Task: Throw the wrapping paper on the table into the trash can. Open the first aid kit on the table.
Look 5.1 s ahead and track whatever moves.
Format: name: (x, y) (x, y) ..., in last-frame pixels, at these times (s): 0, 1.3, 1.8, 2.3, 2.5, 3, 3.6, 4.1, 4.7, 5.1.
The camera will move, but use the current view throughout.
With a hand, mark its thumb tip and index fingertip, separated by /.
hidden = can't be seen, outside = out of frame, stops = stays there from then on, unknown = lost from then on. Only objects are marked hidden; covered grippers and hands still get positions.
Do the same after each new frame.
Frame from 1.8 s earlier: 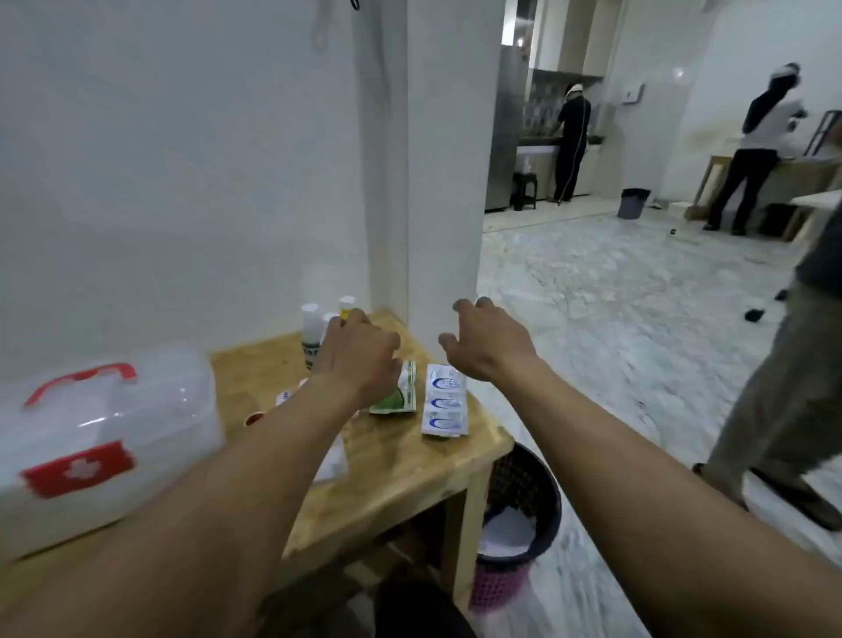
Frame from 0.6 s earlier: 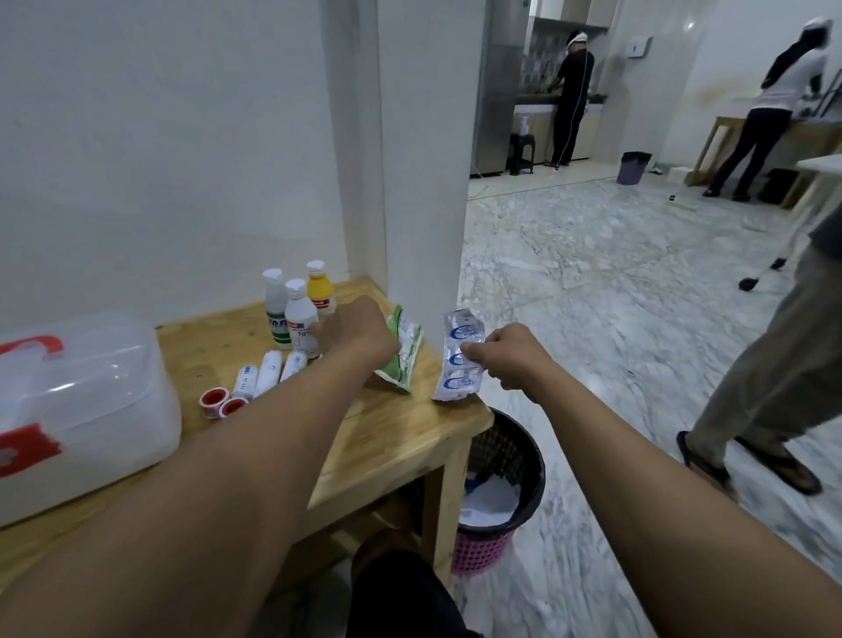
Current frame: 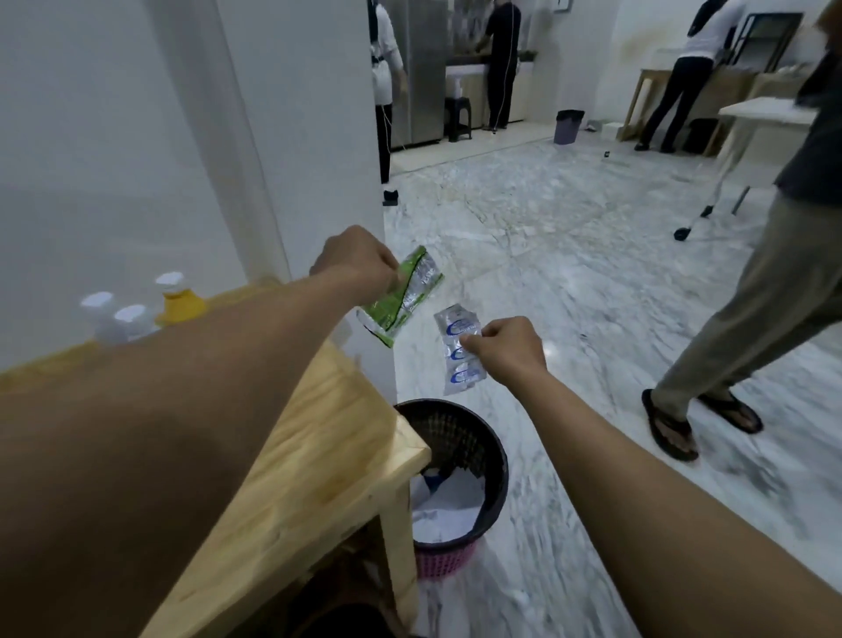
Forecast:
green wrapper: (401, 296) (425, 488) (425, 488) (425, 488) (425, 488) hidden hidden hidden hidden hidden
white and blue wrapper: (459, 349) (462, 464) (465, 501) (465, 501) (465, 501) hidden hidden hidden hidden hidden
left hand: (401, 282)/(400, 275) (427, 406)/(429, 401) (434, 339)/(431, 317) (215, 315)/(223, 281) outside outside outside outside outside outside
right hand: (464, 338)/(481, 352) (481, 451)/(484, 456) (468, 352)/(473, 353) (320, 308)/(333, 283) (178, 316)/(193, 274) outside outside outside outside outside

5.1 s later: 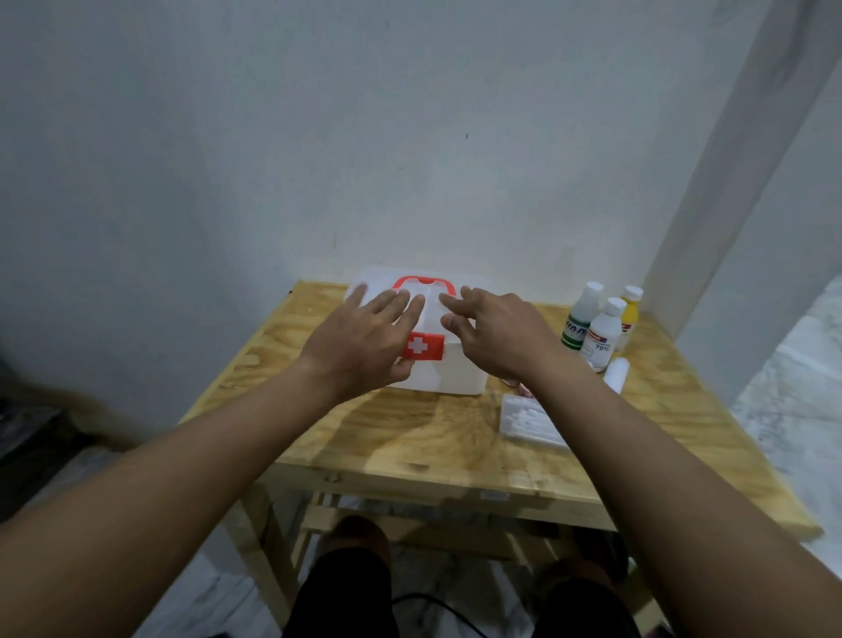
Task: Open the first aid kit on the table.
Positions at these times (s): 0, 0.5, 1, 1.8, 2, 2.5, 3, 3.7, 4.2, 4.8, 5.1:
translucent first aid box with red latch: (421, 334) (421, 334) (413, 336) (413, 335) (414, 333) (418, 332) (412, 337) (413, 336) (411, 341) (408, 338) (402, 339)
left hand: (400, 351)/(403, 295) (421, 347)/(395, 353) (417, 345)/(415, 353) (411, 345)/(411, 352) (409, 342)/(411, 352) (362, 295)/(356, 297) (373, 300)/(348, 301) (373, 315)/(350, 287) (370, 305)/(334, 279) (325, 257)/(336, 239) (315, 242)/(325, 232)
right hand: (446, 311)/(441, 293) (445, 313)/(427, 289) (445, 311)/(427, 290) (442, 313)/(428, 290) (447, 311)/(436, 289) (450, 341)/(477, 283) (444, 343)/(470, 298) (454, 341)/(485, 298) (459, 336)/(496, 296) (485, 243)/(493, 278) (479, 278)/(484, 261)

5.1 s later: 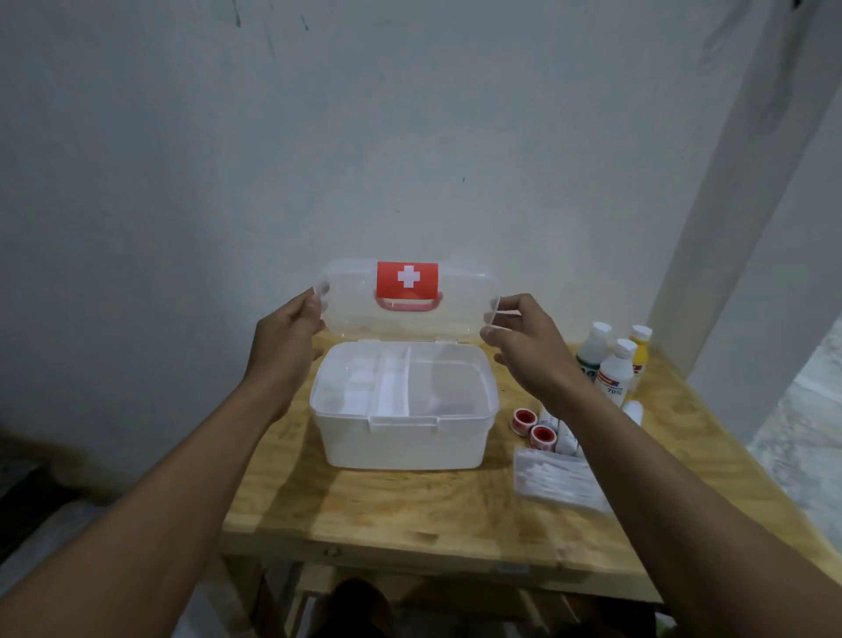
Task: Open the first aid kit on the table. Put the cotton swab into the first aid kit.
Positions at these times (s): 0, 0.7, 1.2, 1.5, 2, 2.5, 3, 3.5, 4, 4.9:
translucent first aid box with red latch: (405, 392) (398, 403) (395, 406) (397, 402) (397, 401) (402, 408) stops
clear pack of cotton swabs: (562, 480) (562, 480) (562, 480) (562, 480) (562, 480) (562, 480) (547, 476) (560, 486) (499, 361) (440, 400)
left hand: (312, 293)/(323, 281) (339, 351)/(329, 303) (338, 333)/(348, 339) (341, 337)/(347, 347) (339, 330)/(342, 332) (439, 408)/(427, 380) (445, 438)/(423, 391) (443, 436)/(423, 387) (392, 391)/(381, 352) (367, 381)/(362, 349)
right hand: (484, 325)/(488, 307) (473, 364)/(474, 318) (473, 348)/(477, 347) (472, 342)/(474, 349) (469, 337)/(473, 342) (532, 384)/(517, 373) (579, 488)/(578, 449) (566, 513)/(587, 484) (480, 372)/(525, 362) (407, 399)/(444, 380)

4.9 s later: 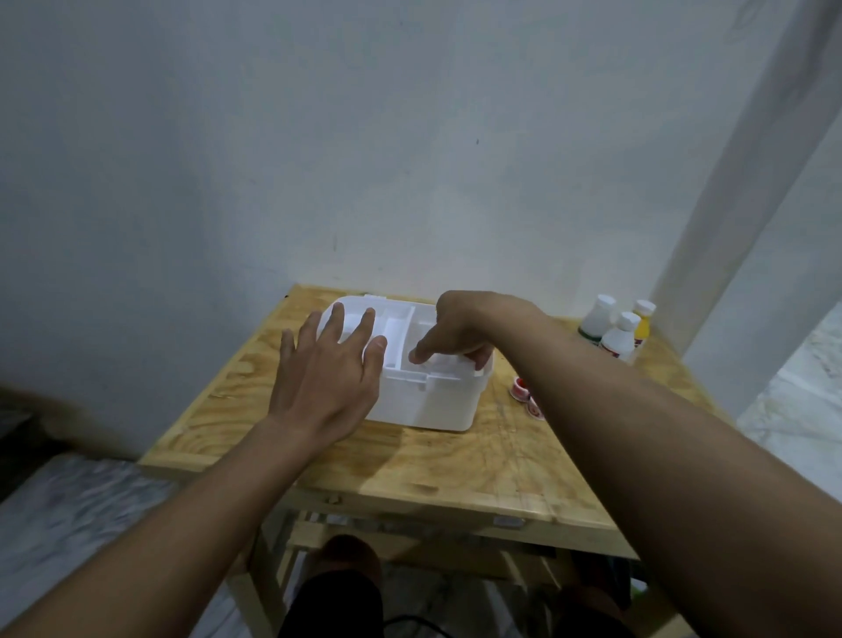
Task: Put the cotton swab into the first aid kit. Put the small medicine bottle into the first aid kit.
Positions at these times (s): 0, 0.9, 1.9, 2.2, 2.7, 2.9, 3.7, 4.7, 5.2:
small red and white tape roll: (521, 389) (521, 389) (521, 389) (521, 389) (521, 389) (521, 389) (537, 362) (336, 332) (331, 348)
small red and white tape roll: (534, 406) (534, 406) (534, 406) (534, 406) (534, 406) (534, 406) (554, 389) (386, 313) (361, 336)
left hand: (375, 336)/(368, 307) (376, 336)/(365, 307) (373, 338)/(359, 312) (401, 330)/(392, 305) (533, 353)/(538, 338) (531, 368)/(537, 347) (548, 368)/(533, 345) (344, 337)/(343, 318) (336, 346)/(330, 329)
right hand: (412, 357)/(449, 341) (406, 375)/(412, 363) (420, 362)/(429, 358) (478, 307)/(461, 308) (581, 364)/(557, 353) (561, 387)/(551, 379) (553, 381)/(559, 388) (372, 316)/(385, 301) (351, 342)/(357, 321)

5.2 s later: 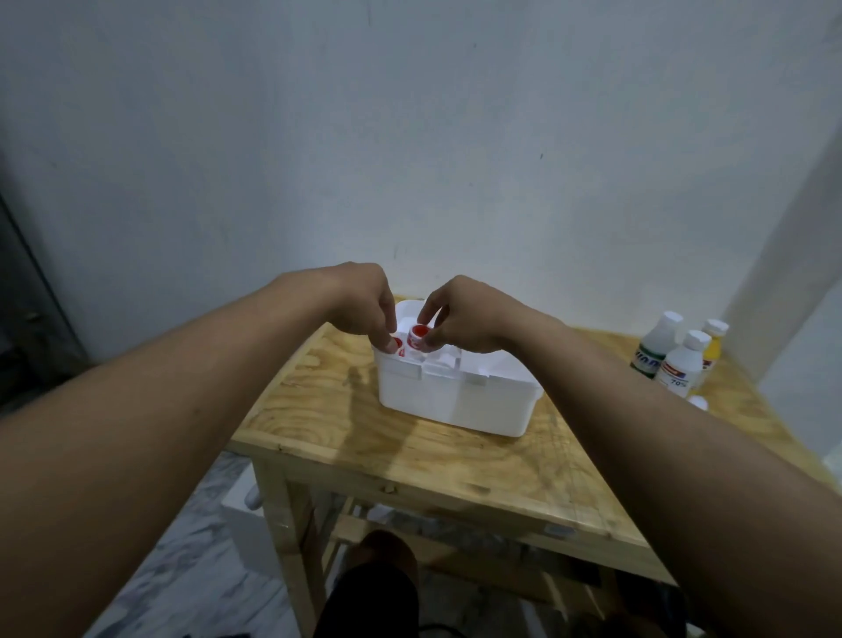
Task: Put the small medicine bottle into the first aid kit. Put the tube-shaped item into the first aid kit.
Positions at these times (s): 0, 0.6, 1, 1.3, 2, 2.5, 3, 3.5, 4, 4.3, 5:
short white bandage roll: (608, 402) (608, 402) (608, 402) (608, 402) (608, 402) (618, 396) (637, 364) (581, 273) (430, 286) (414, 307) hidden
long white bandage roll: (692, 425) (692, 425) (692, 425) (692, 425) (692, 425) (698, 437) (773, 423) (671, 320) (484, 307) (452, 333) (444, 349)
left hand: (399, 346)/(393, 330) (386, 341)/(389, 333) (391, 335)/(392, 327) (454, 314)/(450, 311) (630, 375)/(630, 370) (603, 397)/(602, 394) (622, 372)/(614, 370) (583, 281)/(572, 282) (432, 299)/(417, 290) (421, 315)/(403, 299) (418, 319)/(398, 309)
right hand: (413, 342)/(418, 323) (411, 347)/(418, 333) (430, 331)/(437, 323) (512, 322)/(505, 321) (685, 405)/(697, 404) (695, 437)/(704, 427) (761, 429)/(785, 423) (672, 328)/(700, 349) (476, 317)/(499, 317) (441, 328)/(464, 332) (441, 337)/(454, 329)

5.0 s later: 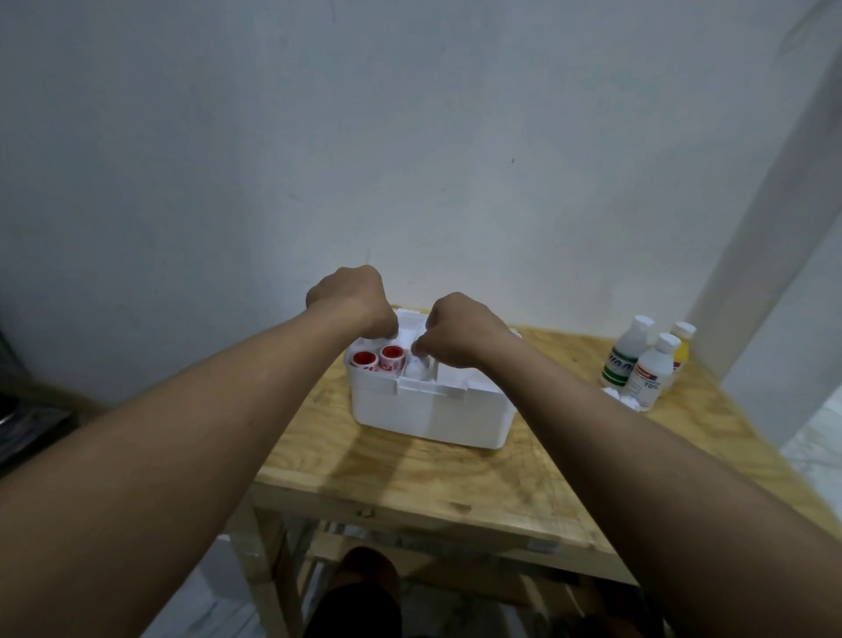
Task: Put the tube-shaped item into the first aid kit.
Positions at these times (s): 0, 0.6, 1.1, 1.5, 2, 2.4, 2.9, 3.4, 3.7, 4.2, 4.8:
long white bandage roll: (604, 418) (604, 418) (604, 418) (602, 419) (589, 415) (604, 384) (556, 300) (481, 322) (466, 338) (471, 351) (466, 370)
long white bandage roll: (627, 428) (627, 428) (627, 428) (625, 428) (627, 429) (647, 425) (625, 347) (527, 321) (506, 355) (506, 367) (499, 377)
left hand: (393, 329)/(371, 319) (407, 306)/(397, 303) (599, 352)/(593, 349) (613, 402)/(594, 397) (591, 403)/(583, 398) (606, 365)/(593, 375) (553, 300)/(537, 299) (487, 324)/(478, 314) (471, 341)/(468, 324) (476, 357)/(472, 341) (467, 377)/(475, 363)
right hand: (417, 348)/(430, 338) (504, 314)/(490, 319) (659, 378)/(661, 379) (635, 416)/(641, 410) (631, 420)/(636, 419) (645, 418)/(653, 412) (622, 343)/(635, 343) (530, 316)/(520, 284) (507, 345)/(501, 337) (505, 361)/(502, 352) (501, 375)/(492, 367)

